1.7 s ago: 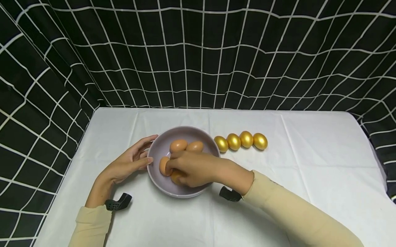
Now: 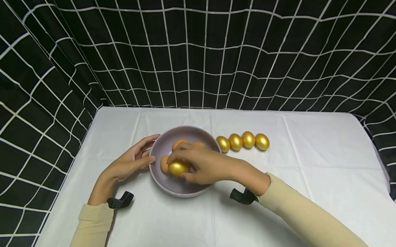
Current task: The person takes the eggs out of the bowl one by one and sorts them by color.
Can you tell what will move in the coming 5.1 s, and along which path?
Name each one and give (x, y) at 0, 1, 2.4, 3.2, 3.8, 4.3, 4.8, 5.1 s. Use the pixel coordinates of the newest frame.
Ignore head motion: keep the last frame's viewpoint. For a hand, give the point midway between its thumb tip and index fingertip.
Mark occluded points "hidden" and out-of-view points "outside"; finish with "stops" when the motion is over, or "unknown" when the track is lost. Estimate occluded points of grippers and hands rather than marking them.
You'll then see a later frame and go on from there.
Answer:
golden egg: (178, 168) (210, 143) (264, 125) (277, 130) (278, 136) (276, 138) stops
right hand: (188, 167) (215, 144) (263, 125) (276, 129) (277, 134) stops

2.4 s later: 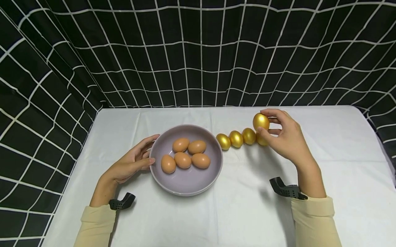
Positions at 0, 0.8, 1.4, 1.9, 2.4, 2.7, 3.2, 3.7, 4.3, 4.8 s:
golden egg: (261, 122) (274, 126) (275, 132) (273, 134) (273, 136) (272, 135) (278, 137) stops
right hand: (262, 121) (276, 125) (277, 131) (275, 133) (274, 134) (275, 133) (278, 126) (247, 127) (210, 145) (200, 156)

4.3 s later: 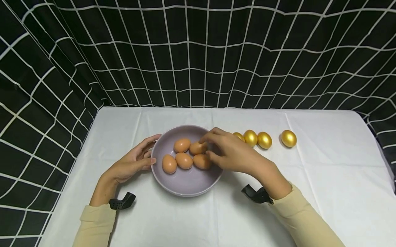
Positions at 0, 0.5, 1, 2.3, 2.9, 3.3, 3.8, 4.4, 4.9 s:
brown egg: (202, 161) (199, 161) (198, 163) (229, 159) (237, 170) (239, 173) stops
right hand: (213, 146) (202, 157) (203, 161) (234, 154) (240, 164) (241, 167) (239, 167) (237, 161) (218, 148)

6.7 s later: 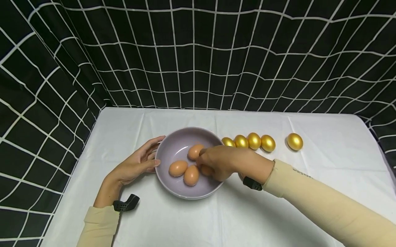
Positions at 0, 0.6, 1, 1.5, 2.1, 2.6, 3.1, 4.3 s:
brown egg: (207, 169) (207, 162) (216, 156) (240, 150) (257, 156) (263, 162) (262, 165) (262, 166)
right hand: (214, 168) (211, 162) (221, 153) (242, 147) (257, 152) (263, 157) (261, 159) (262, 152)

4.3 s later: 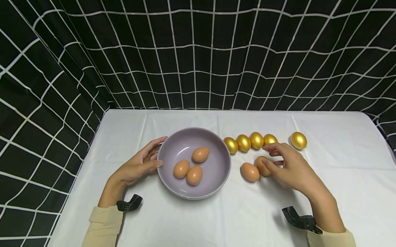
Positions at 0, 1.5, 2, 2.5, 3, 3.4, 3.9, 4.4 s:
brown egg: (200, 155) (198, 159) (201, 159) (216, 153) (242, 152) (251, 151) (262, 151) (274, 151)
right hand: (265, 152) (204, 157) (208, 157) (223, 151) (248, 150) (256, 147) (265, 146) (275, 146)

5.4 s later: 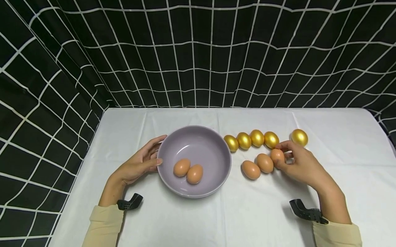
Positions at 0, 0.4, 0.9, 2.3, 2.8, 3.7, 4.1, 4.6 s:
right hand: (275, 152) (275, 154) (275, 153) (226, 152) (207, 169) (200, 174) stops

